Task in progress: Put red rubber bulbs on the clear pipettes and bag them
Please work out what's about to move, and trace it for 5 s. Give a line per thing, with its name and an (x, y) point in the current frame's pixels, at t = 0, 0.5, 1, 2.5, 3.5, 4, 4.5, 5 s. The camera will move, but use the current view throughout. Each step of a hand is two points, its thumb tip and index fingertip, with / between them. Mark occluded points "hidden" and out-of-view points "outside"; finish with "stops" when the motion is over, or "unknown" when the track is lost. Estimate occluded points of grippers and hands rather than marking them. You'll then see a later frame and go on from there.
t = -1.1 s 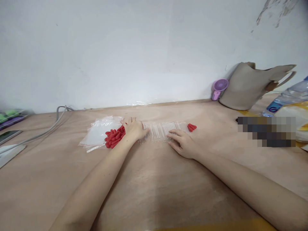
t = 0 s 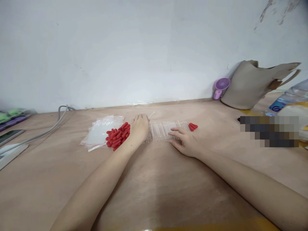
red rubber bulb: (195, 126) (198, 122) (198, 123) (167, 140) (167, 139) (167, 142) (166, 144) (169, 141)
clear pipette: (151, 116) (154, 137) (154, 139) (157, 140) (157, 140) (158, 142) (158, 144) (158, 142)
left hand: (148, 120)/(147, 121) (148, 141)/(152, 137) (148, 141)/(153, 138) (149, 144)/(155, 139) (149, 144)/(155, 139) (148, 145)/(158, 140) (151, 147)/(158, 144) (150, 145)/(158, 141)
right hand: (173, 140)/(168, 135) (192, 123)/(194, 123) (194, 122)/(194, 126) (167, 141)/(161, 140) (165, 142)/(161, 142) (166, 143)/(163, 144) (165, 147)/(162, 146) (166, 144)/(164, 142)

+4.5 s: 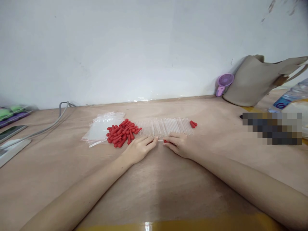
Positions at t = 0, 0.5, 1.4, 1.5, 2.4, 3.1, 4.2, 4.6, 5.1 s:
red rubber bulb: (166, 141) (171, 138) (172, 138) (175, 137) (172, 139) (172, 134) (191, 117) (190, 118) (194, 118)
clear pipette: (158, 141) (159, 139) (159, 139) (160, 139) (159, 142) (159, 139) (195, 123) (195, 125) (197, 126)
left hand: (151, 143)/(158, 141) (150, 142)/(158, 138) (156, 143)/(159, 137) stops
right hand: (165, 144)/(162, 143) (166, 141)/(164, 139) (166, 142)/(164, 139) (168, 140)/(166, 137) (166, 143)/(166, 142) (165, 141)/(164, 137) (190, 116)/(194, 117) (189, 123)/(195, 122) (190, 121)/(195, 121)

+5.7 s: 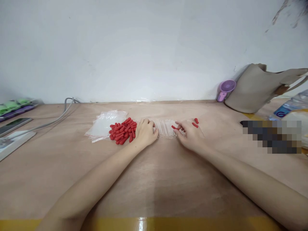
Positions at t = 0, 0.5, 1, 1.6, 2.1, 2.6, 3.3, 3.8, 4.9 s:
red rubber bulb: (175, 128) (170, 138) (174, 133) (173, 137) (172, 141) (172, 142) (176, 140) (176, 138) (195, 116)
clear pipette: hidden hidden (161, 125) (162, 137) (163, 141) (163, 142) (164, 141) (164, 140) (192, 122)
left hand: (156, 128)/(154, 127) (161, 124)/(154, 123) (160, 128)/(159, 129) (157, 140)/(158, 139) (157, 143)/(161, 144) (157, 143)/(161, 143) (157, 143)/(160, 142) (159, 142)/(161, 141) (162, 144)/(163, 144)
right hand: (176, 129)/(175, 123) (171, 141)/(166, 138) (173, 136)/(171, 131) (172, 139)/(167, 137) (171, 142)/(167, 141) (170, 144)/(166, 143) (171, 143)/(170, 143) (171, 142)/(169, 139) (193, 118)/(194, 117)

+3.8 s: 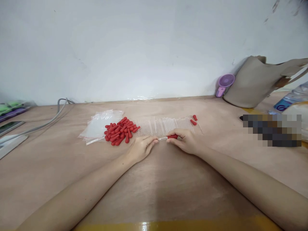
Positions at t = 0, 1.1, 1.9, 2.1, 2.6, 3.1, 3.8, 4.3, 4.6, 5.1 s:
red rubber bulb: (172, 137) (193, 114) (193, 117) stops
red rubber bulb: (193, 123) (193, 123) (193, 123) (193, 123) (195, 121) (199, 118) (166, 137) (167, 140) (168, 143) (168, 145)
clear pipette: (161, 139) (190, 119) (194, 124) (195, 126) hidden hidden (195, 127) stops
clear pipette: hidden hidden hidden hidden hidden hidden (156, 138) (157, 140) (158, 142) (159, 144)
left hand: (156, 141)/(158, 140) (160, 143)/(160, 143) (159, 142)/(160, 142) (159, 142)/(160, 143) (151, 128)/(148, 127) (152, 124)/(148, 125) (149, 141)/(152, 140) (151, 143)/(155, 141) (152, 145)/(155, 146) (153, 145)/(151, 151)
right hand: (168, 140)/(167, 138) (191, 115)/(192, 114) (192, 121)/(198, 120) (192, 123)/(200, 122) (192, 120)/(197, 121) (194, 115)/(198, 118) (168, 141)/(163, 140) (167, 142)/(163, 141) (165, 146)/(164, 145) (166, 146)/(163, 147)

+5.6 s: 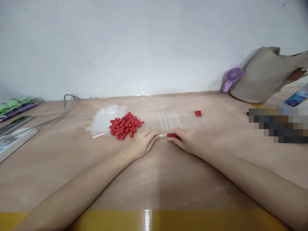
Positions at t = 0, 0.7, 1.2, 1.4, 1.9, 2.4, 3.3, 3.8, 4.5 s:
red rubber bulb: (172, 135) (172, 138) (179, 122) (196, 100) (201, 110) (200, 113) hidden hidden (201, 114)
clear pipette: (161, 135) (162, 138) (168, 128) (187, 111) (203, 119) (203, 121) hidden hidden (204, 123)
clear pipette: hidden hidden hidden hidden hidden hidden hidden (193, 115) (169, 125)
left hand: (158, 137)/(160, 136) (160, 139)/(161, 140) (158, 136)/(161, 130) (159, 137)/(161, 129) (161, 138)/(163, 132) (162, 138)/(163, 133) (162, 139)/(163, 134) (155, 132)/(154, 132) (143, 122)/(143, 121)
right hand: (170, 139)/(168, 137) (170, 141)/(168, 141) (173, 125)/(175, 121) (194, 94)/(196, 94) (196, 108)/(197, 108) (196, 112)/(201, 112) (196, 120)/(202, 118) (193, 116)/(199, 117) (176, 129)/(170, 127)

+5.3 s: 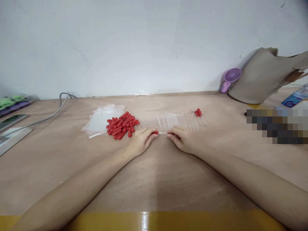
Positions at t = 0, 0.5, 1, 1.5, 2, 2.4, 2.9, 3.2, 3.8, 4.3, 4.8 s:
red rubber bulb: (155, 133) (157, 137) (156, 136) (155, 137) (155, 139) (154, 139) (161, 127) (200, 103) (202, 113) stops
clear pipette: (164, 133) (164, 137) (164, 136) (164, 136) (164, 138) (163, 138) (169, 131) (205, 110) (206, 121) hidden hidden
left hand: (156, 136)/(158, 132) (157, 138)/(160, 137) (158, 140)/(159, 137) (158, 138)/(159, 137) (159, 141)/(160, 139) (159, 141)/(160, 139) (158, 139)/(155, 120) (157, 138)/(157, 123) (157, 138)/(158, 127) (140, 129)/(140, 125) (136, 132)/(132, 131)
right hand: (170, 135)/(166, 136) (169, 138)/(165, 139) (169, 138)/(167, 139) (171, 137)/(168, 136) (168, 138)/(168, 141) (165, 139)/(166, 144) (171, 132)/(171, 136) (201, 110)/(204, 115) (204, 119)/(206, 120) (199, 121)/(201, 121) (196, 120)/(200, 124)

